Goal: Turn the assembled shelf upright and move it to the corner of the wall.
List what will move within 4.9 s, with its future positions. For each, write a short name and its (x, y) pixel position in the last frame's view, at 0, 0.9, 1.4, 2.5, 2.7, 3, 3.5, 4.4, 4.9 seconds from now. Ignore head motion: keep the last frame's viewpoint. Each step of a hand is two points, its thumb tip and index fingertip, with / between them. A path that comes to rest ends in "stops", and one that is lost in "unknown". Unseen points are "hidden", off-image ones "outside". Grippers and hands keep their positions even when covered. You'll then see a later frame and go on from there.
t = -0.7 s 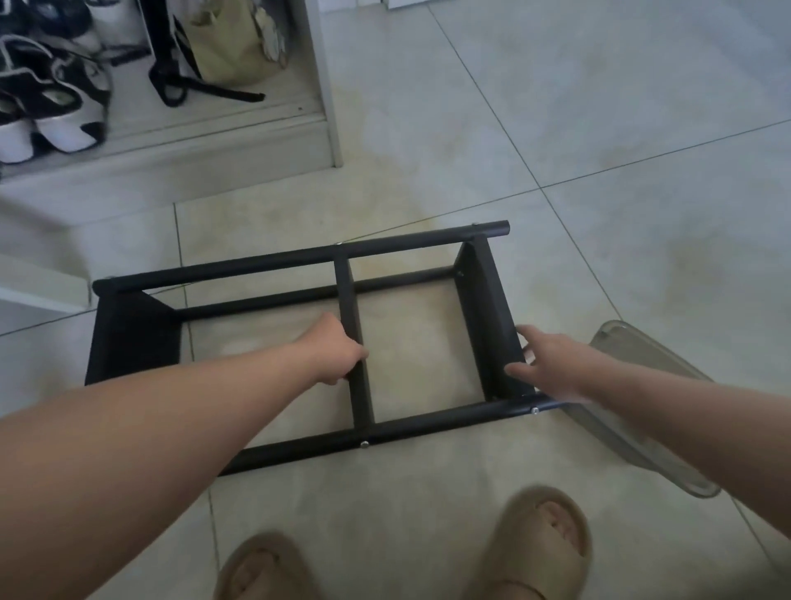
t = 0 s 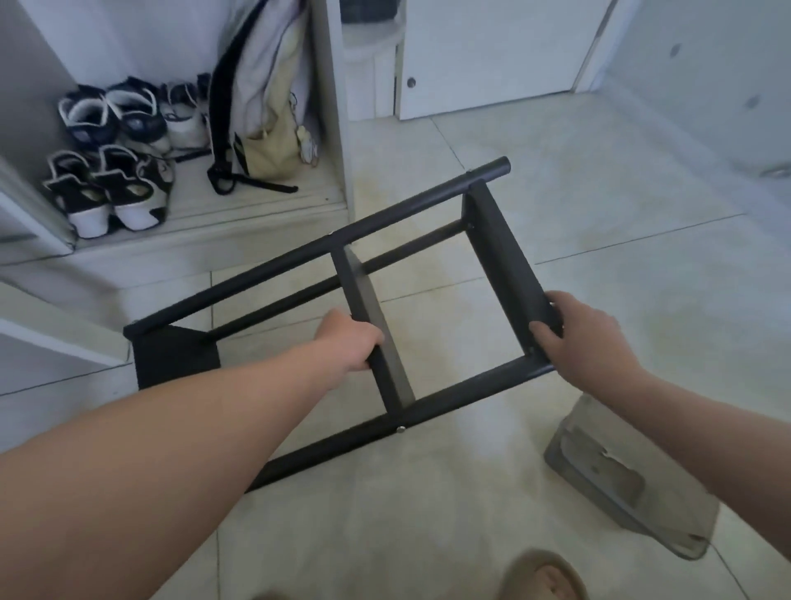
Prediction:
black three-tier shelf: (365, 315) (466, 223) (477, 237) (496, 233) (496, 233) (496, 233) (496, 233) (501, 267) (495, 282)
left hand: (379, 340)/(367, 329) (486, 261)/(481, 256) (499, 278)/(486, 279) (354, 415)/(326, 369) (346, 431)/(315, 390) (330, 424)/(267, 359) unknown
right hand: (537, 322)/(539, 304) (707, 32)/(646, 7) (722, 123)/(671, 72) (393, 398)/(399, 341) (398, 418)/(397, 362) (472, 411)/(460, 313) unknown

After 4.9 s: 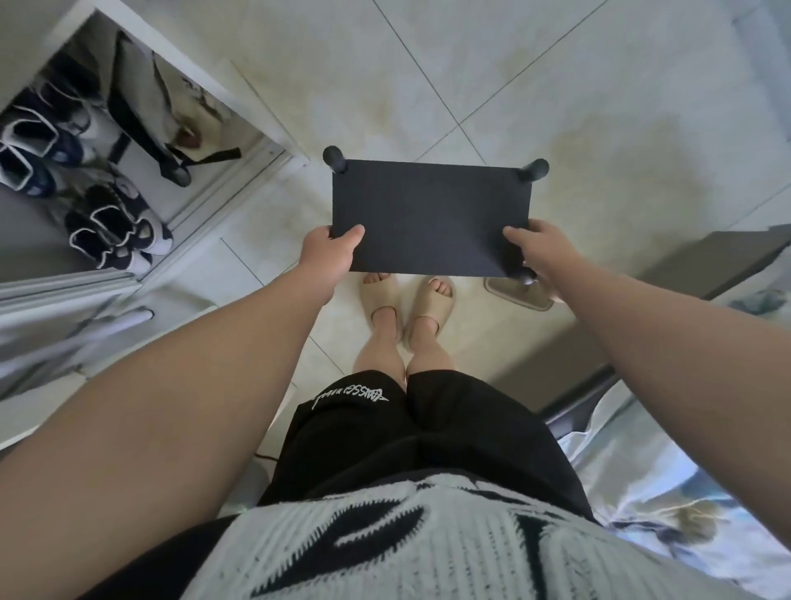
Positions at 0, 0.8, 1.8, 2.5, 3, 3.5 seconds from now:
black three-tier shelf: (431, 220) (493, 60) outside outside outside outside
left hand: (358, 223)/(356, 233) outside outside outside outside outside
right hand: (506, 233)/(508, 234) (683, 4)/outside outside outside outside outside

